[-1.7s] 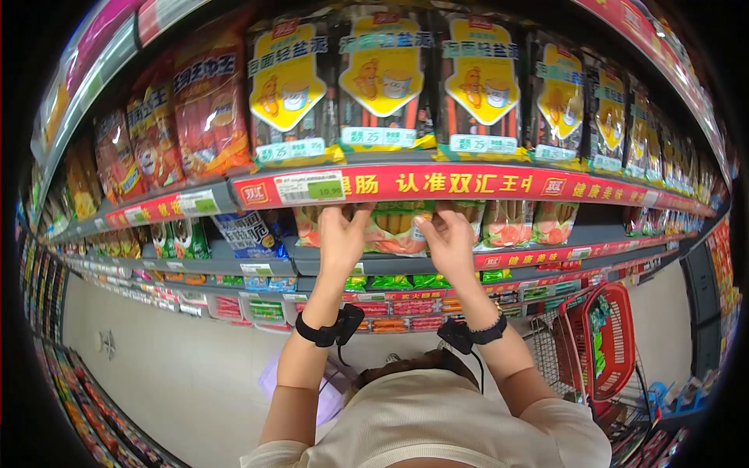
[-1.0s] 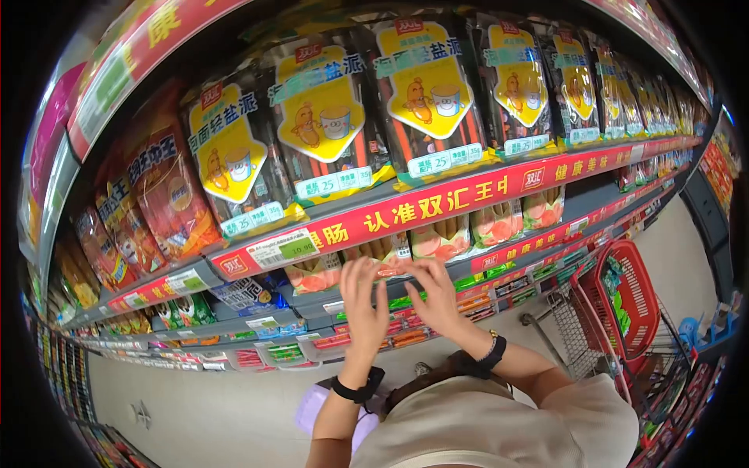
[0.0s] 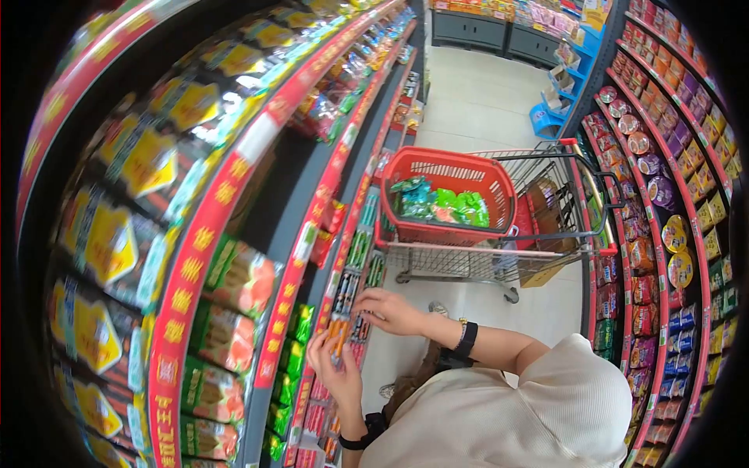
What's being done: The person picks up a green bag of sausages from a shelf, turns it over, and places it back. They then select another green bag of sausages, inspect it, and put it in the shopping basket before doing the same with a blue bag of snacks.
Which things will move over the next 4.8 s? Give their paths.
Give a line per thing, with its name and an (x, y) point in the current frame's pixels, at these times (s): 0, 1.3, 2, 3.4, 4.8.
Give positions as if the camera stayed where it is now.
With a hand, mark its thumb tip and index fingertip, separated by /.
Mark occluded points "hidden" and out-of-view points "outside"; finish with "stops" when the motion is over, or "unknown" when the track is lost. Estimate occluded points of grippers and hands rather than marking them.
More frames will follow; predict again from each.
green sausage bag: hidden (463, 195) (330, 362) (293, 438) (260, 430)
green sausage bag: (222, 337) (222, 337) (222, 337) (237, 339) (207, 365)
left hand: (342, 346)/(335, 339) (456, 225)/(446, 224) (298, 343)/(316, 328) (272, 457)/(262, 437) (247, 447)/(244, 431)
right hand: (365, 318)/(357, 310) (471, 185)/(473, 191) (383, 386)/(370, 369) (233, 317)/(228, 303) (294, 415)/(275, 407)

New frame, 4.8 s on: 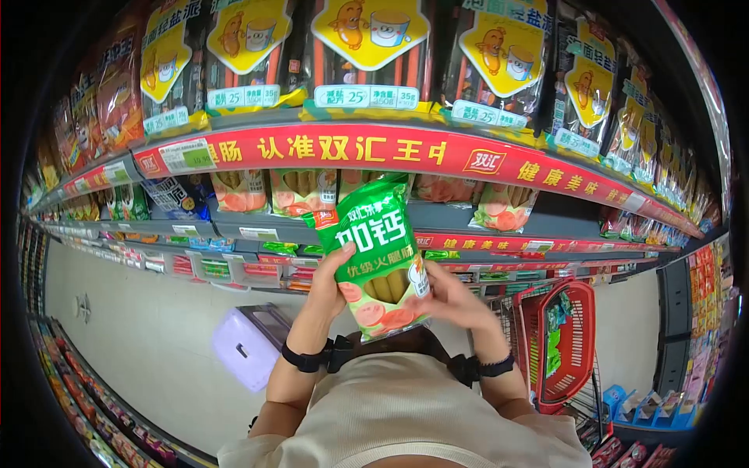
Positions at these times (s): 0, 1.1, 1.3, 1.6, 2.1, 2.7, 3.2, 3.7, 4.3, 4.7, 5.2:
green sausage bag: (374, 257) (277, 288) (273, 283) (272, 280) (261, 281) (249, 279) (251, 276) (249, 280) (242, 286) (248, 282) (263, 277)
left hand: (345, 245)/(359, 234) (262, 245)/(285, 242) (258, 240)/(281, 237) (251, 239)/(273, 234) (236, 246)/(260, 236) (226, 255)/(264, 244) (228, 254)/(269, 245) (229, 257)/(274, 254) (223, 256)/(260, 260) (239, 249)/(286, 211) (241, 240)/(281, 218)
right hand: (420, 296)/(410, 268) (361, 322)/(362, 330) (365, 316)/(368, 330) (365, 316)/(370, 331) (360, 316)/(365, 330) (352, 329)/(359, 337) (351, 327)/(359, 338) (349, 336)/(356, 343) (348, 347)/(347, 349) (352, 345)/(349, 351) (355, 329)/(354, 341)

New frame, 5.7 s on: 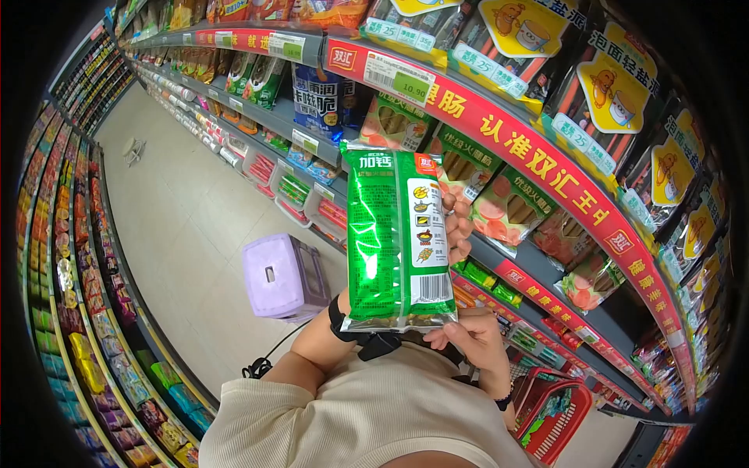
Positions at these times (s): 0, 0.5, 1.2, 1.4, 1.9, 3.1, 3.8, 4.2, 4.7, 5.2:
green sausage bag: (399, 238) (405, 245) (407, 248) (405, 250) (438, 262) (589, 273) (580, 275) (565, 278) (567, 272) (570, 265)
left hand: (410, 196)/(449, 201) (420, 199)/(443, 202) (421, 205)/(451, 215) (423, 210)/(453, 223) (453, 232)/(482, 241) (576, 230)/(577, 230) (570, 249)/(572, 241) (565, 271)/(564, 254) (570, 271)/(567, 256) (565, 272)/(569, 233)
right hand: (444, 323)/(433, 335) (445, 329)/(432, 337) (442, 337)/(431, 344) (458, 319)/(450, 333) (480, 316)/(470, 317) (595, 275)/(597, 268) (602, 288)/(607, 281) (587, 284)/(592, 275) (584, 284)/(590, 278) (586, 282)/(605, 277)

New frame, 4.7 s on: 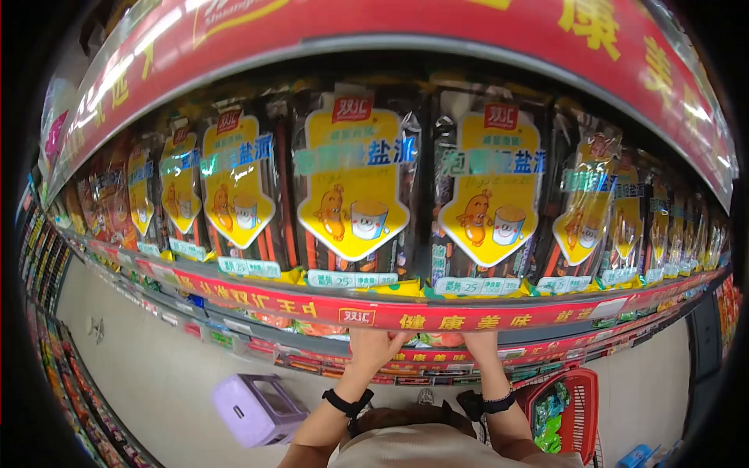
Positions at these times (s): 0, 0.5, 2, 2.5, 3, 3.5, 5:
teal snack bag: hidden hidden hidden hidden (532, 414) (519, 408) (505, 398)
left hand: (412, 326)/(401, 315) (408, 329)/(387, 295) (526, 457)/(539, 429) (505, 458)/(518, 432) (472, 441)/(481, 416) (402, 413)/(400, 389) (507, 403)/(508, 383)
right hand: (456, 318)/(464, 306) (453, 318)/(476, 299) (521, 461)/(526, 459) (517, 464)/(522, 464) (538, 424)/(536, 425) (547, 395)/(534, 402) (526, 429)/(527, 403)

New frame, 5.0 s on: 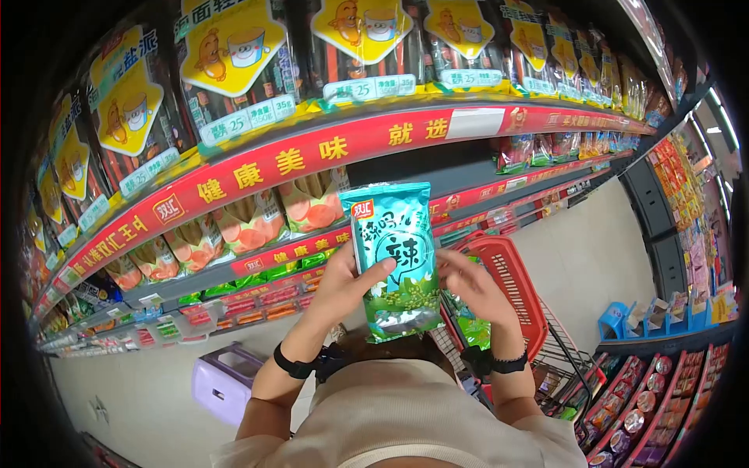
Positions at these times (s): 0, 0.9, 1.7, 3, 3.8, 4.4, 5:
teal snack bag: (394, 260) (329, 250) (316, 261) hidden (423, 224) (384, 175) (390, 177)
left hand: (391, 264)/(388, 241) (293, 236)/(340, 213) (281, 250)/(328, 223) unknown
right hand: (437, 293)/(429, 261) (398, 262)/(395, 248) (404, 260)/(398, 268) (405, 211)/(400, 222) (420, 238)/(418, 220) (389, 149)/(391, 127) (397, 152)/(404, 129)

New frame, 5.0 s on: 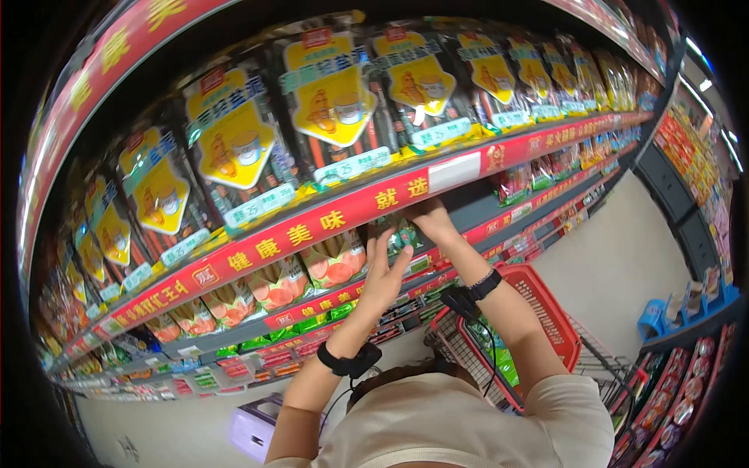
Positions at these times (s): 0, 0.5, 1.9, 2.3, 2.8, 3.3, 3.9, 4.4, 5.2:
teal snack bag: hidden (500, 319) (468, 282) (447, 287) (413, 313) (441, 315) (486, 243) (439, 211) (437, 224)
left hand: (409, 249)/(394, 230) (486, 315)/(486, 307) (454, 287)/(444, 270) (424, 288)/(412, 275) (410, 292)/(447, 308) (441, 291)/(478, 311) (468, 256)/(455, 245) (403, 249)/(390, 232) (421, 257)/(406, 230)
right hand: (400, 209)/(404, 187) (509, 322)/(512, 324) (469, 292)/(469, 269) (475, 265)/(470, 263) (479, 272)/(460, 267) (468, 281)/(457, 287) (489, 266)/(487, 244) (434, 195)/(436, 176) (432, 208)/(441, 186)

